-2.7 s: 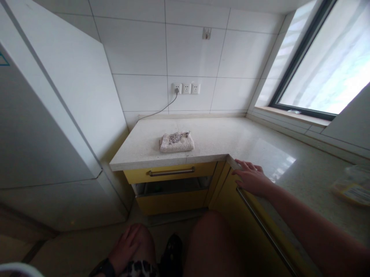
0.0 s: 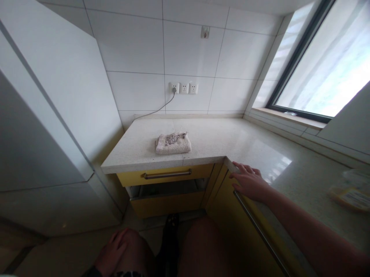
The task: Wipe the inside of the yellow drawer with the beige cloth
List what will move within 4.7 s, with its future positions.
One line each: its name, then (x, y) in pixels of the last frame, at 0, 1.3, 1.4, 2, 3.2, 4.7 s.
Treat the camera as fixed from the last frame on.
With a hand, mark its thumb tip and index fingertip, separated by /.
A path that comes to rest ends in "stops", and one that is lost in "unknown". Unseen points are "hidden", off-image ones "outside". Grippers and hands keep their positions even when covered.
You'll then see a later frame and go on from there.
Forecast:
left hand: (125, 240)/(128, 230) (115, 236)/(117, 232) (114, 235)/(116, 232) (112, 233)/(114, 230) (125, 228)/(126, 226) (124, 228)/(127, 226)

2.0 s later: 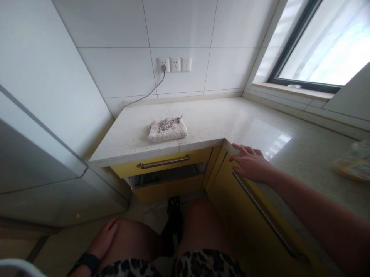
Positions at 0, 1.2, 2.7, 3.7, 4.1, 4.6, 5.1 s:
left hand: (117, 221)/(119, 217) (128, 215)/(130, 212) stops

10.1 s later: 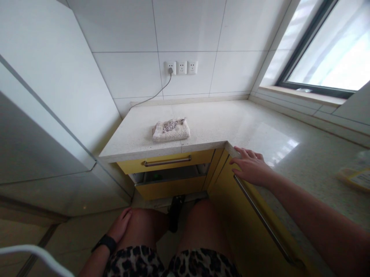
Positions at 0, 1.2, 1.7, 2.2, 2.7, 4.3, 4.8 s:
left hand: (130, 210)/(132, 208) (144, 209)/(143, 211) (143, 204)/(142, 208) unknown

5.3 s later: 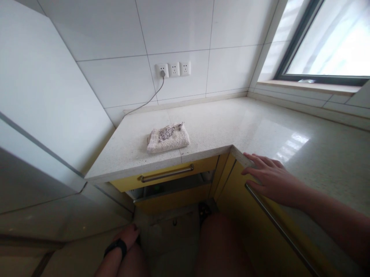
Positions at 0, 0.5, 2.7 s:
right hand: (248, 181)/(244, 175) (247, 181)/(243, 175) (266, 192)/(249, 175)

